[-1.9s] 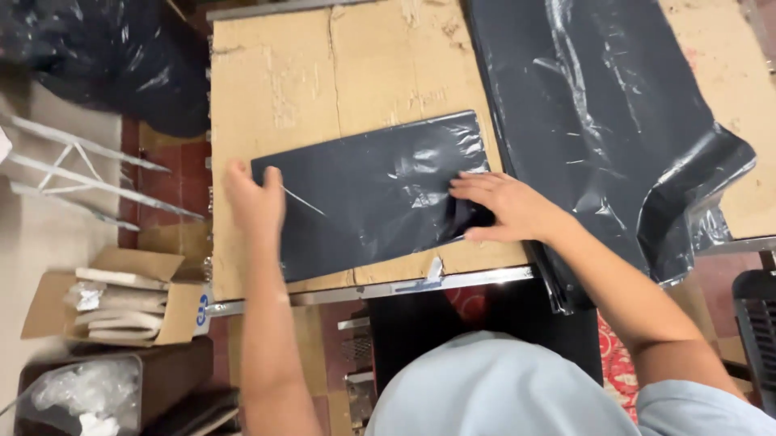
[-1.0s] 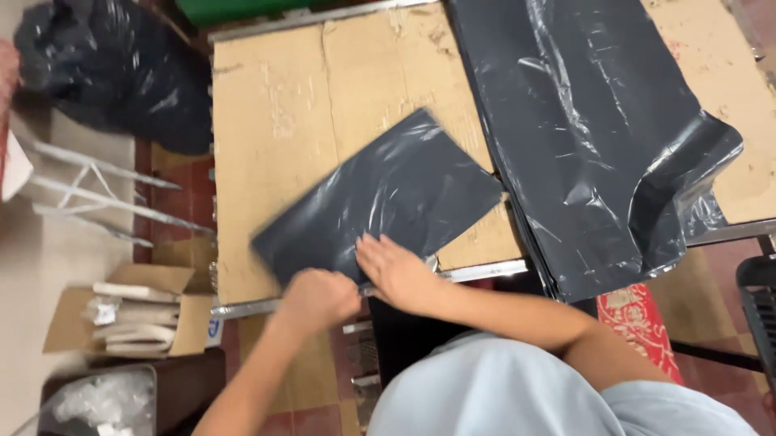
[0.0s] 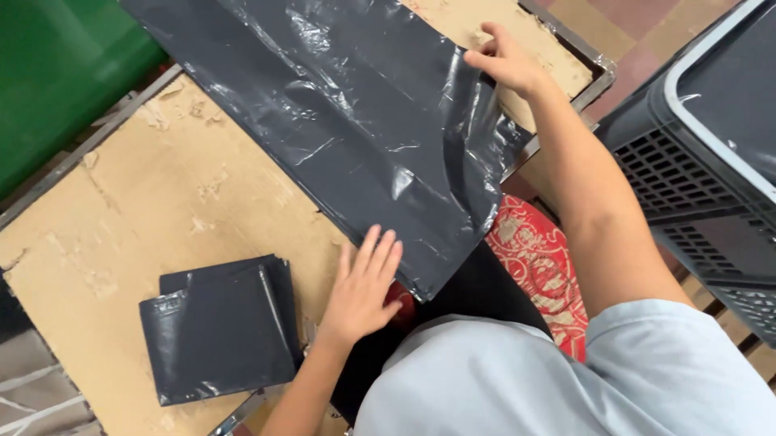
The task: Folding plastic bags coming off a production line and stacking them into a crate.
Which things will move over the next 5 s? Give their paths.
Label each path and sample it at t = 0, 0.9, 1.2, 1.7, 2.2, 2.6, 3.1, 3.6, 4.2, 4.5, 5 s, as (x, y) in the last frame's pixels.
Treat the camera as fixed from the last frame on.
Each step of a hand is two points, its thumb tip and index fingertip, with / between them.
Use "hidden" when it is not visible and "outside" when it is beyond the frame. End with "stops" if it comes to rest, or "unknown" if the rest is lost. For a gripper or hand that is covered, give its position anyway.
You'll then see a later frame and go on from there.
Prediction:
black plastic bag: (352, 121) (441, 239) (323, 117) (329, 119) (329, 117) (335, 131) (367, 157) (376, 165) (371, 167) (378, 155) (391, 137)
left hand: (395, 299)/(392, 243) (401, 380)/(402, 363) (131, 127)/(178, 99) (321, 250)/(306, 262) (372, 154)/(340, 124) (319, 129)/(320, 112) (221, 174)/(264, 162) (332, 136)/(310, 115) (321, 107)/(312, 132) (261, 150)/(251, 161) (357, 245)/(351, 238)
right hand: (468, 59)/(483, 27) (632, 173)/(619, 179) outside (363, 10)/(367, 12) (340, 17)/outside outside (447, 122)/(447, 118) (340, 126)/(324, 101) (377, 63)/(405, 55) (392, 55)/(420, 45) (396, 239)/(385, 188)

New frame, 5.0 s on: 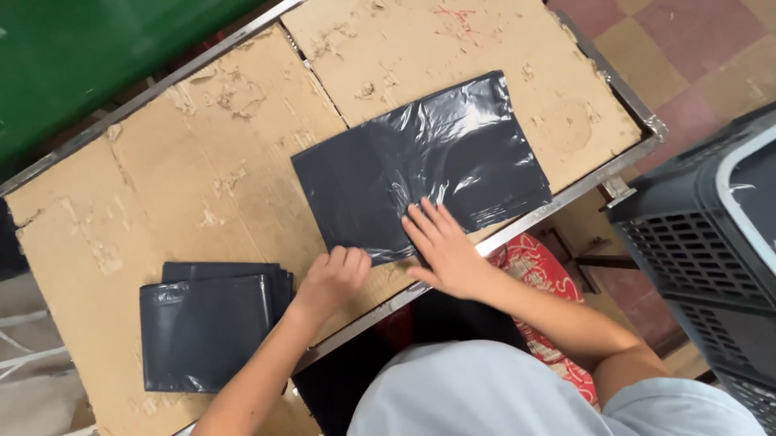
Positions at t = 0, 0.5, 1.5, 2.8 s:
black plastic bag: (421, 167) (464, 184) (496, 179) (190, 334)
left hand: (366, 269)/(361, 261) (402, 145)/(414, 169) (445, 154)/(426, 144) (114, 380)/(129, 362)
right hand: (407, 272)/(404, 218) (495, 249)/(484, 234) (529, 198)/(536, 201) (210, 299)/(211, 303)

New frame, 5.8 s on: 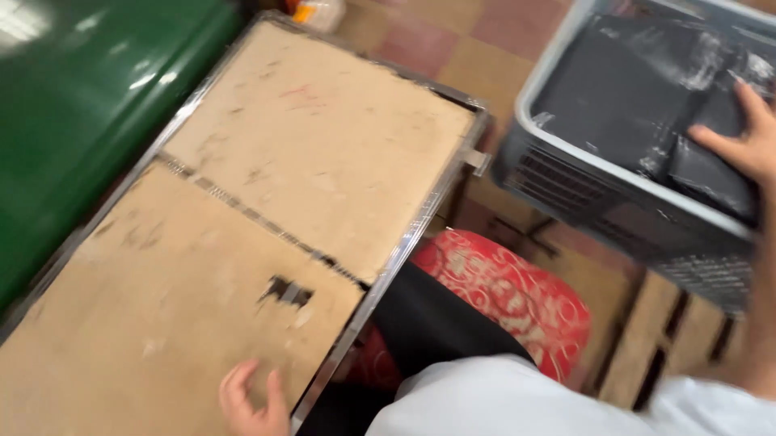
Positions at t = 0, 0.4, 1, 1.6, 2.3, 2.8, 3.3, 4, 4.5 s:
black plastic bag: hidden hidden hidden hidden outside outside (18, 358) (102, 392) (107, 397)
black plastic bag: hidden hidden hidden hidden (34, 58) (157, 138) (235, 232) (292, 228) (292, 228)
left hand: (273, 372)/(256, 364) (240, 387)/(230, 381) (202, 368)/(198, 370) (154, 324)/(154, 323) outside/(48, 282) (32, 420)/(47, 397) unknown

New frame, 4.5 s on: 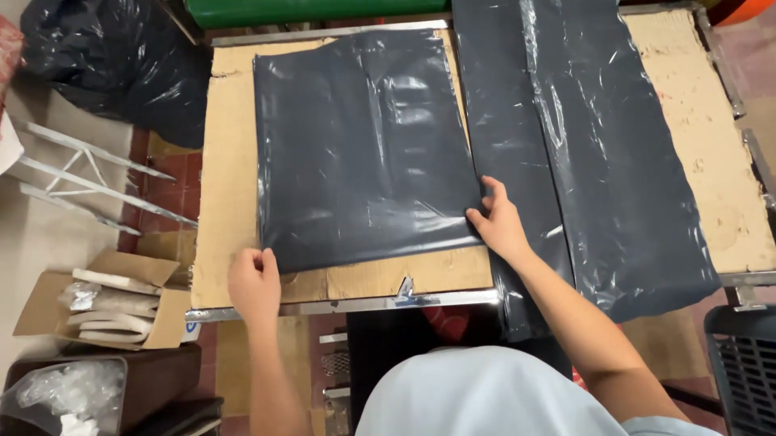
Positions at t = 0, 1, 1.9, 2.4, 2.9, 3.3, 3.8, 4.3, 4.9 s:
black plastic bag: (364, 151) (370, 165) (358, 209) (366, 220) (369, 199) (352, 235) (334, 224) (318, 235) (318, 235)
black plastic bag: (580, 157) (580, 157) (580, 157) (580, 157) (580, 157) (580, 157) (580, 157) (561, 184) (581, 276)
left hand: (268, 254)/(266, 265) (360, 166)/(359, 151) (267, 182)/(249, 172) (358, 189)/(335, 160) (303, 287)/(297, 279) (312, 226)/(330, 242) (284, 229)/(270, 233) (515, 300)/(548, 286) (571, 407)/(619, 413)
right hand: (468, 215)/(483, 183) (406, 80)/(414, 45) (450, 235)/(449, 216) (345, 196)/(357, 158) (354, 288)/(350, 238) (393, 280)/(388, 271) (451, 269)/(434, 277) (568, 323)/(562, 305) (729, 344)/(722, 327)

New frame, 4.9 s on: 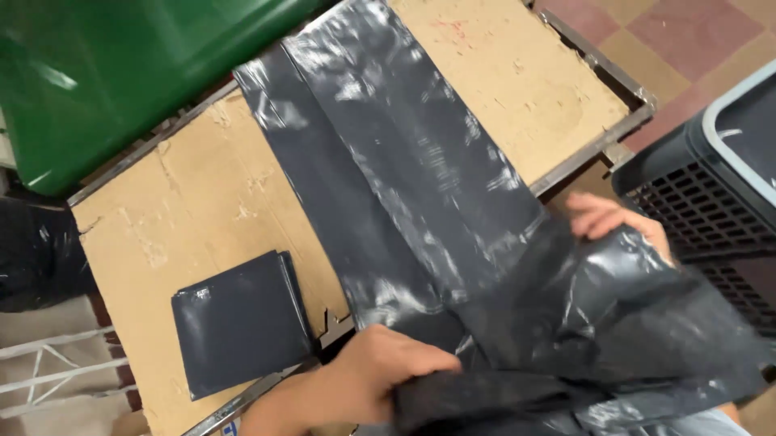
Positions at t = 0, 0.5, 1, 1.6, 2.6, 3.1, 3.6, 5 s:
black plastic bag: (455, 230) (357, 111) (359, 122) (363, 135) (369, 162) (379, 184) (384, 182) (416, 184)
left hand: (417, 386)/(452, 370) (234, 133)/(279, 140) (322, 230)/(318, 238) (362, 198)/(341, 179) (264, 146)/(313, 139) (280, 176)/(293, 180) (322, 176)/(295, 159) (381, 182)/(396, 202)
right hand: (596, 218)/(587, 205) (418, 35)/(418, 35) (470, 131)/(483, 113) (441, 165)/(425, 138) (390, 61)/(385, 53) (465, 165)/(456, 165) (413, 171)/(413, 150) (448, 235)/(445, 233)

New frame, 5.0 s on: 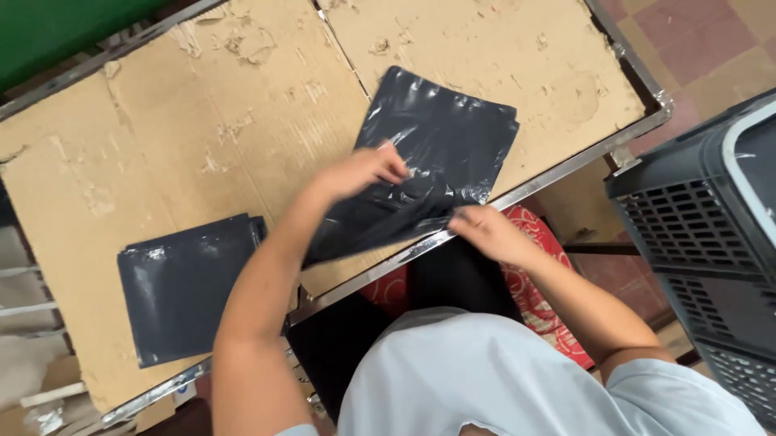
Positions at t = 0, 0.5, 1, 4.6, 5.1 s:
black plastic bag: (424, 163) (440, 135) (441, 142) outside outside
left hand: (388, 157)/(400, 181) (375, 127)/(354, 139) (385, 124)/(367, 119) unknown
right hand: (450, 224)/(446, 220) (496, 160)/(482, 169) (487, 176)/(496, 154) outside outside

